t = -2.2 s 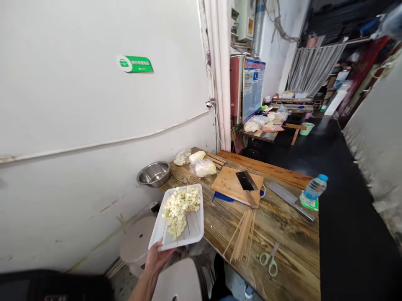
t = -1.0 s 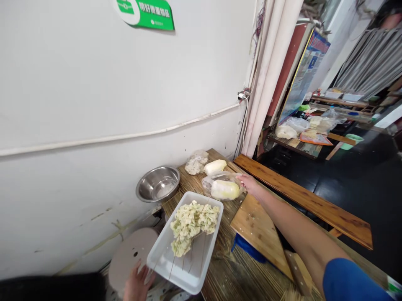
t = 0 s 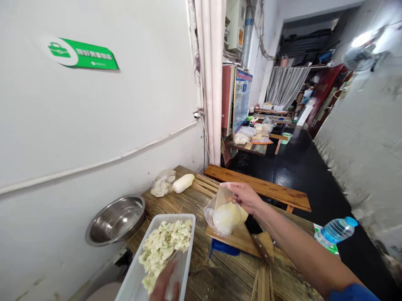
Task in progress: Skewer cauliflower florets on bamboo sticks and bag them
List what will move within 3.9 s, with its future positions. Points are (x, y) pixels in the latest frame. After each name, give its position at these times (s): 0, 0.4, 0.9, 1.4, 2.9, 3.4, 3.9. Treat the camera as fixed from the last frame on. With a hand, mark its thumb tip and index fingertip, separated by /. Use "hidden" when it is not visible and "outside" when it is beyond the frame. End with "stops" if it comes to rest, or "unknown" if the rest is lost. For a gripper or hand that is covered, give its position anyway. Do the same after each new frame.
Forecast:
clear plastic bag: (225, 212) (239, 270) (246, 280) (241, 278) (240, 288) (235, 291) (229, 291)
pale yellow napa cabbage: (229, 217) (245, 276) (252, 283) (246, 288) (265, 253) (305, 265) hidden
left hand: (171, 269)/(174, 258) (225, 291)/(224, 268) outside (222, 299)/(222, 297) outside (215, 276)/(213, 293) (227, 289)/(220, 261)
right hand: (225, 186)/(220, 187) (250, 237)/(240, 239) (273, 255)/(270, 247) (236, 296)/(231, 272) (277, 244)/(271, 240) (326, 259)/(315, 261) unknown

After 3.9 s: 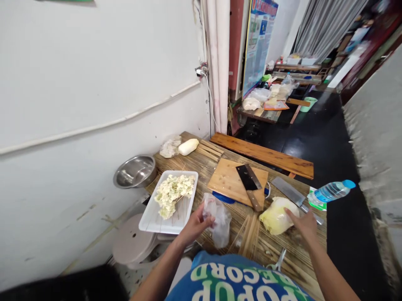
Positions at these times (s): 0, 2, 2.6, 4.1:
clear plastic bag: (217, 219) (238, 207) (225, 220) (235, 220)
left hand: (215, 218)/(214, 203) (213, 210)/(215, 210) (205, 236)/(202, 225) (211, 210)/(215, 200)

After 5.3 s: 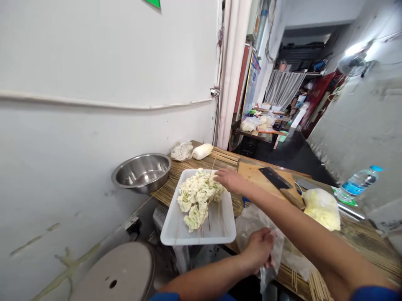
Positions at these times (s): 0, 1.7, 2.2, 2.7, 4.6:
clear plastic bag: (264, 238) (319, 263) (293, 231) (284, 238) hidden
bunch of cauliflower skewers: (217, 177) (320, 218) (284, 230) (271, 226) (261, 215)
right hand: (220, 182)/(215, 184) (331, 249)/(319, 243) (301, 247)/(296, 250) (284, 233)/(279, 235) (264, 192)/(257, 198)

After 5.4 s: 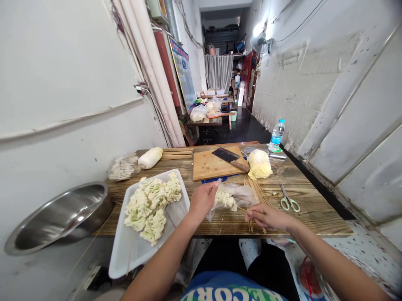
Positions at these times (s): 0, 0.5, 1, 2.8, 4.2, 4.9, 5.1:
clear plastic bag: (232, 198) (228, 199) (225, 193) hidden (213, 199) (206, 196) (206, 195)
bunch of cauliflower skewers: hidden hidden hidden (172, 161) (211, 195) (202, 199) hidden
left hand: (218, 183)/(221, 184) (215, 181)/(219, 181) (205, 172)/(208, 169) unknown
right hand: (248, 212)/(249, 223) (245, 203)/(247, 212) unknown

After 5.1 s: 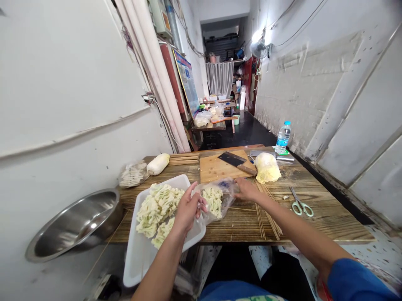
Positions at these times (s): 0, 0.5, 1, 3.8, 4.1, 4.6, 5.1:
clear plastic bag: (215, 200) (231, 191) (248, 196) hidden (236, 198) (249, 200) (251, 199)
large bunch of cauliflower skewers: hidden hidden hidden (203, 173) (260, 196) (249, 203) (242, 201)
left hand: (201, 190)/(195, 182) (216, 186)/(206, 166) (232, 200)/(230, 196) unknown
right hand: (235, 196)/(232, 184) (252, 195)/(258, 199) (267, 201)/(269, 199) (224, 207)/(226, 212) (292, 231)/(293, 238) (280, 227)/(274, 225) (266, 220)/(264, 220)

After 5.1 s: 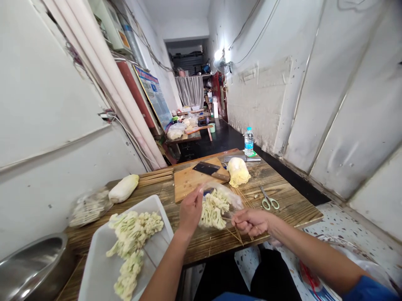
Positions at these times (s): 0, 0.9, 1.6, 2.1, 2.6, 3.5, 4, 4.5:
clear plastic bag: (220, 206) (212, 201) (213, 203) (210, 205) (210, 206) (210, 208) (206, 206) (202, 205)
large bunch of cauliflower skewers: (214, 210) (208, 202) hidden hidden hidden hidden hidden hidden
bunch of cauliflower skewers: (128, 277) (128, 277) (128, 277) (128, 277) (121, 274) (206, 208) (204, 206) hidden
left hand: (201, 192)/(203, 185) (196, 217)/(192, 207) (212, 219)/(203, 200) (212, 233)/(215, 233) unknown
right hand: (237, 223)/(235, 223) (222, 212)/(220, 207) (219, 222)/(218, 222) (167, 226)/(163, 221) (143, 242)/(143, 248) (226, 221)/(235, 231) (215, 210)/(214, 215) (213, 206)/(211, 207)

